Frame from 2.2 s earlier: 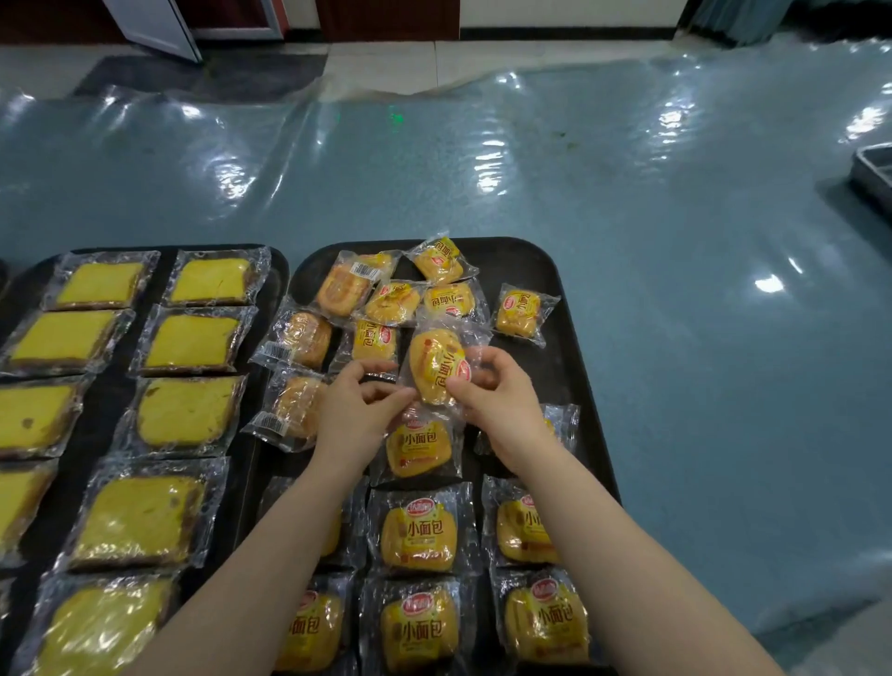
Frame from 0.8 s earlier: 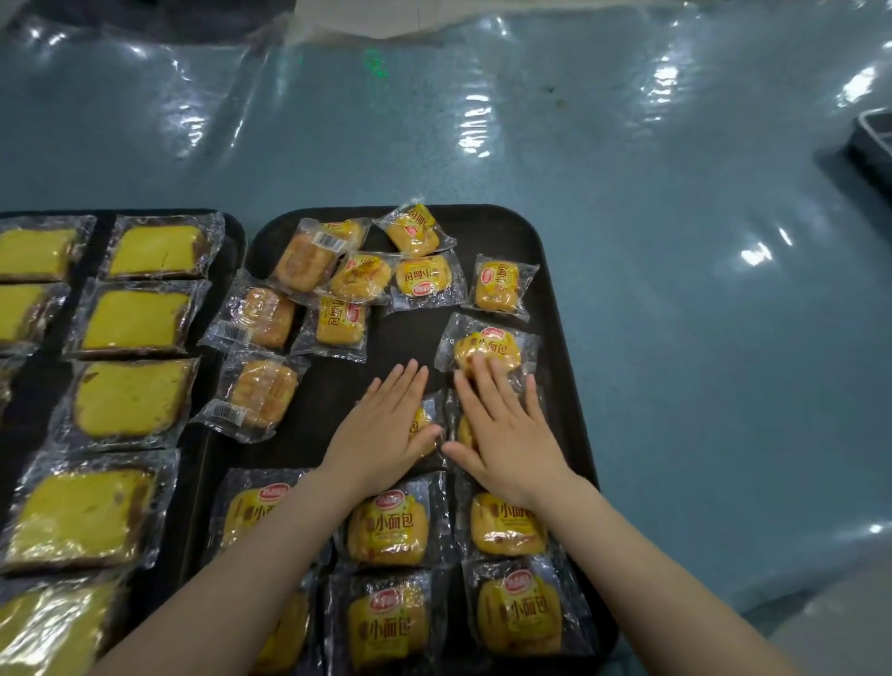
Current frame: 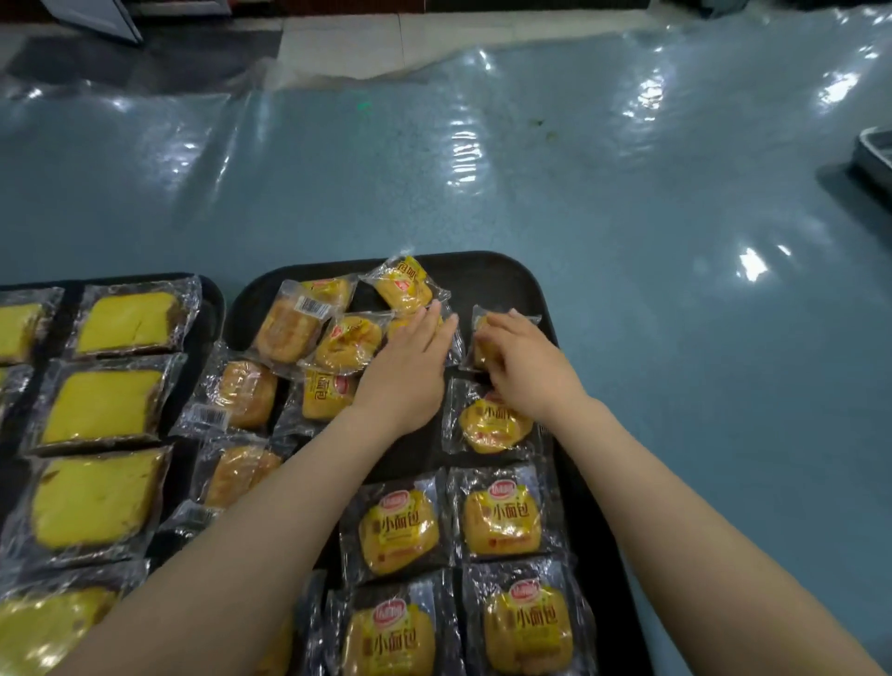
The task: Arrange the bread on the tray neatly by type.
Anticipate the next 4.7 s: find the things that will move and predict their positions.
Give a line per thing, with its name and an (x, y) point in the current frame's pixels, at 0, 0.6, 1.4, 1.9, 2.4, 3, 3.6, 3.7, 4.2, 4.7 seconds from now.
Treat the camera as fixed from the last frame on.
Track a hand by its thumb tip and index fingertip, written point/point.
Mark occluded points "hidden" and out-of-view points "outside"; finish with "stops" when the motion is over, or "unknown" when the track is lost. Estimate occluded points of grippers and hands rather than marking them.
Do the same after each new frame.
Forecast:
small wrapped yellow bun: (495, 342) (483, 324) (479, 348) stops
small wrapped yellow bun: (415, 332) (407, 348) (391, 428) (393, 432) (393, 432) (393, 432) (395, 426) (385, 421) stops
small wrapped yellow bun: (404, 284) (404, 284) (404, 284) (400, 284) (427, 277) (471, 300) (457, 295) (456, 295) (473, 298) (473, 298)
small wrapped yellow bun: (348, 343) (348, 343) (348, 343) (293, 352) (255, 338) (326, 341) (340, 349) (340, 349) (347, 346) (361, 328)
left hand: (440, 359)/(450, 302) (417, 376)/(433, 330) (426, 473)/(430, 414) (354, 376)/(367, 328) (287, 392)/(317, 353) (378, 376)/(390, 340) (397, 433)/(400, 379) (390, 427)/(391, 375) (321, 346)/(298, 321) (311, 344)/(310, 325)
right hand: (495, 357)/(476, 331) (476, 340)/(464, 313) (450, 373)/(444, 335) (409, 281)/(430, 259) (433, 292)/(445, 280) (494, 281)/(502, 261) (436, 296)/(462, 265) (443, 295)/(452, 262) (402, 336)/(410, 288) (384, 317)/(385, 327)

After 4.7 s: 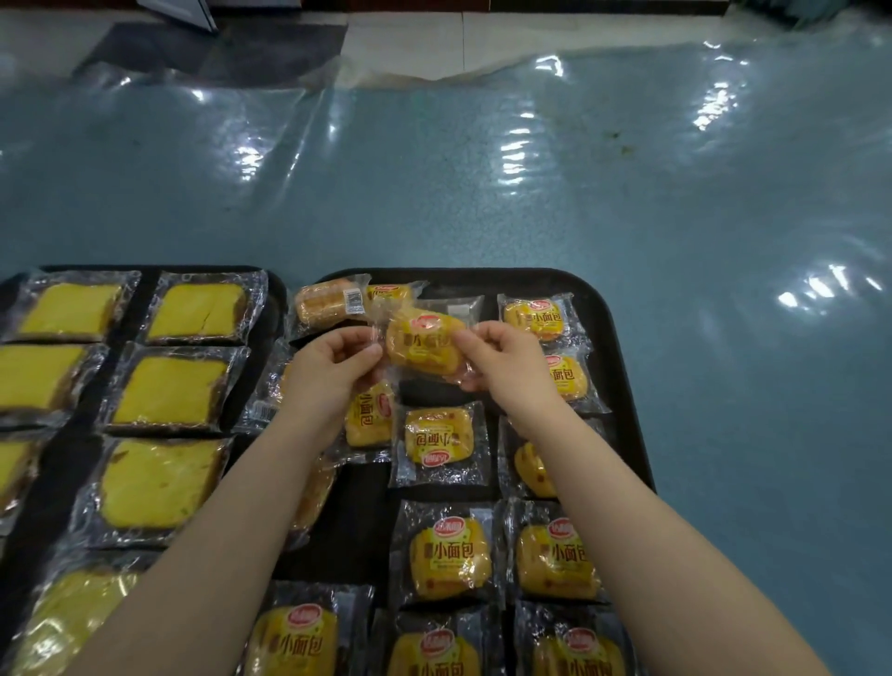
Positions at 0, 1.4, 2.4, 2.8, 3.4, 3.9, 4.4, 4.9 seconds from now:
small wrapped yellow bun: (439, 438) (439, 438) (439, 438) (439, 438) (436, 440) (455, 385) (455, 391) (441, 396)
small wrapped yellow bun: (426, 342) (448, 327) stops
small wrapped yellow bun: (390, 295) (368, 325) (343, 315) (353, 316) stops
small wrapped bun with barcode: (329, 302) (300, 328) (225, 329) (229, 348) (215, 458) (208, 454) (220, 451) (220, 462)
left hand: (376, 353)/(377, 334) (344, 349)/(338, 294) (225, 350)/(219, 302) (228, 371)/(222, 320) (218, 478)/(209, 417) (213, 471)/(203, 410) (219, 471)/(213, 409) (223, 478)/(215, 416)
right hand: (454, 334)/(453, 343) (401, 308)/(405, 258) (359, 330)/(323, 289) (338, 336)/(314, 305) (441, 460)/(425, 415) (435, 371)/(484, 347) (472, 412)/(442, 371) (352, 480)/(359, 405)

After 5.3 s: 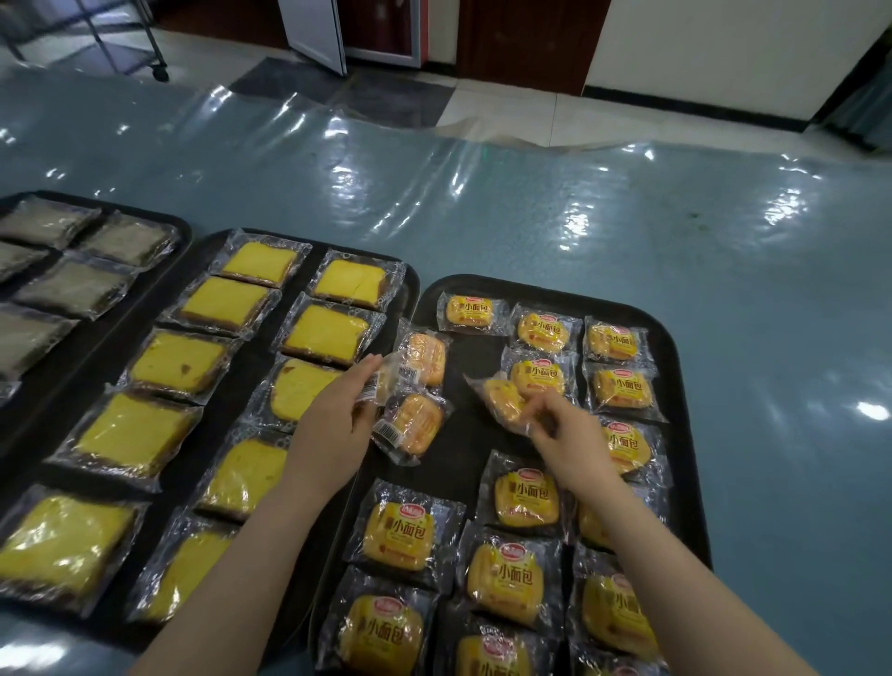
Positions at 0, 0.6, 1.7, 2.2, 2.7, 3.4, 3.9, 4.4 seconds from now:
small wrapped bun with barcode: (383, 381) (372, 401) (516, 418) (518, 416) (534, 416) (537, 415) (528, 408) (501, 400)
small wrapped yellow bun: (506, 401) (527, 424) hidden hidden hidden (531, 430) stops
small wrapped bun with barcode: (425, 358) (425, 358) (425, 358) (425, 358) (425, 358) (425, 358) (425, 358) (394, 346)
small wrapped bun with barcode: (417, 422) (417, 422) (437, 471) (432, 466) (433, 461) (436, 464) (422, 465) (422, 465)
left hand: (370, 398)/(376, 350) (357, 419)/(365, 369) (452, 492)/(466, 441) (447, 492)/(459, 428) (453, 423)/(444, 433) (483, 483)/(459, 420) (467, 459)/(433, 393) (379, 363)/(368, 342)
right hand: (527, 423)/(522, 424) (528, 450)/(508, 413) (546, 419)/(543, 397) (562, 419)/(562, 406) (581, 421)/(577, 411) (576, 423)/(581, 414) (560, 422)/(571, 410) (537, 404)/(521, 374)

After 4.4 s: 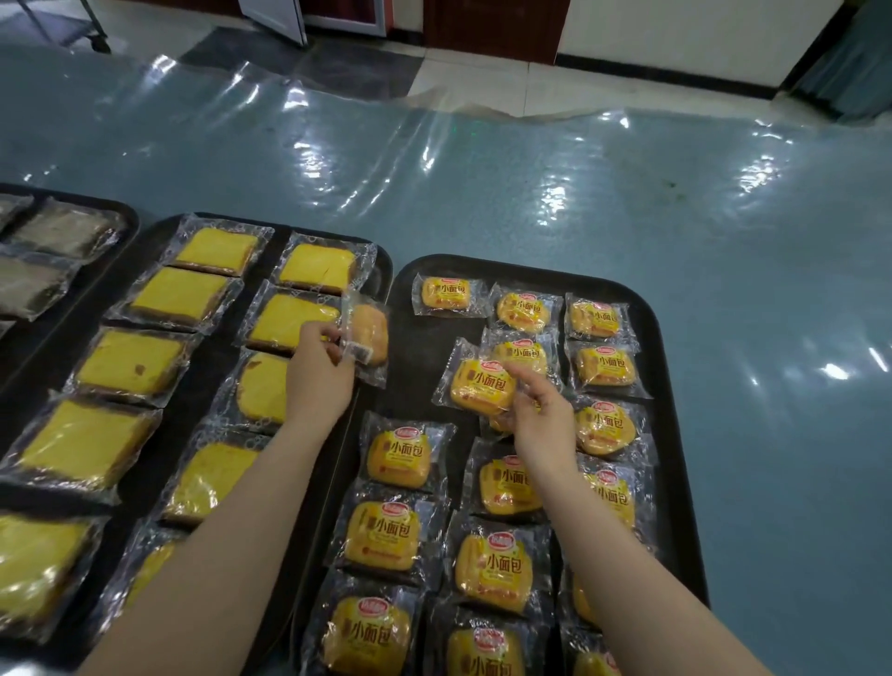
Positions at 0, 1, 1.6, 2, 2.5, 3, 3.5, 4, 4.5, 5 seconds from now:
small wrapped bun with barcode: (482, 385) (402, 393) (420, 394) stops
small wrapped bun with barcode: (367, 334) (327, 364) (404, 361) (424, 351) (430, 342) stops
left hand: (351, 353)/(338, 331) (295, 374)/(311, 352) (350, 372)/(341, 341) (390, 355)/(387, 344) (415, 336)/(404, 311) (464, 368)/(437, 314) (463, 373)/(437, 313) (467, 378)/(452, 330) (450, 422)/(426, 366) (457, 432)/(425, 365)
right hand: (518, 388)/(501, 358) (366, 414)/(382, 360) (447, 364)/(441, 360) (449, 355)/(459, 341) (456, 327)/(461, 297) (454, 317)/(438, 289) (469, 336)/(453, 290) (507, 326)/(518, 294) (489, 386)/(500, 342) (480, 397)/(502, 352)

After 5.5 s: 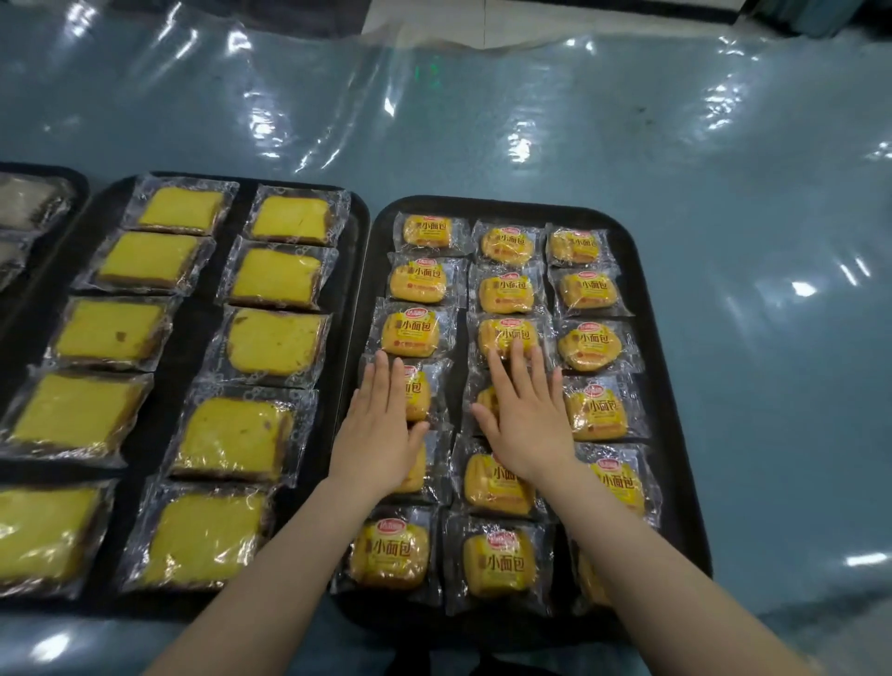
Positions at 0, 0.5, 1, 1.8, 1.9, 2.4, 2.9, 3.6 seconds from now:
left hand: (429, 415)/(389, 354) (438, 509)/(407, 436) (444, 532)/(418, 458) (475, 538)/(444, 455) (482, 534)/(455, 452) (508, 512)/(489, 434) (517, 456)/(499, 385) (545, 381)/(540, 337)
right hand: (474, 398)/(498, 345) (472, 471)/(488, 407) (468, 503)/(467, 446) (547, 518)/(563, 455) (556, 520)/(569, 460) (563, 510)/(564, 458) (568, 430)/(573, 389) (566, 358)/(567, 325)

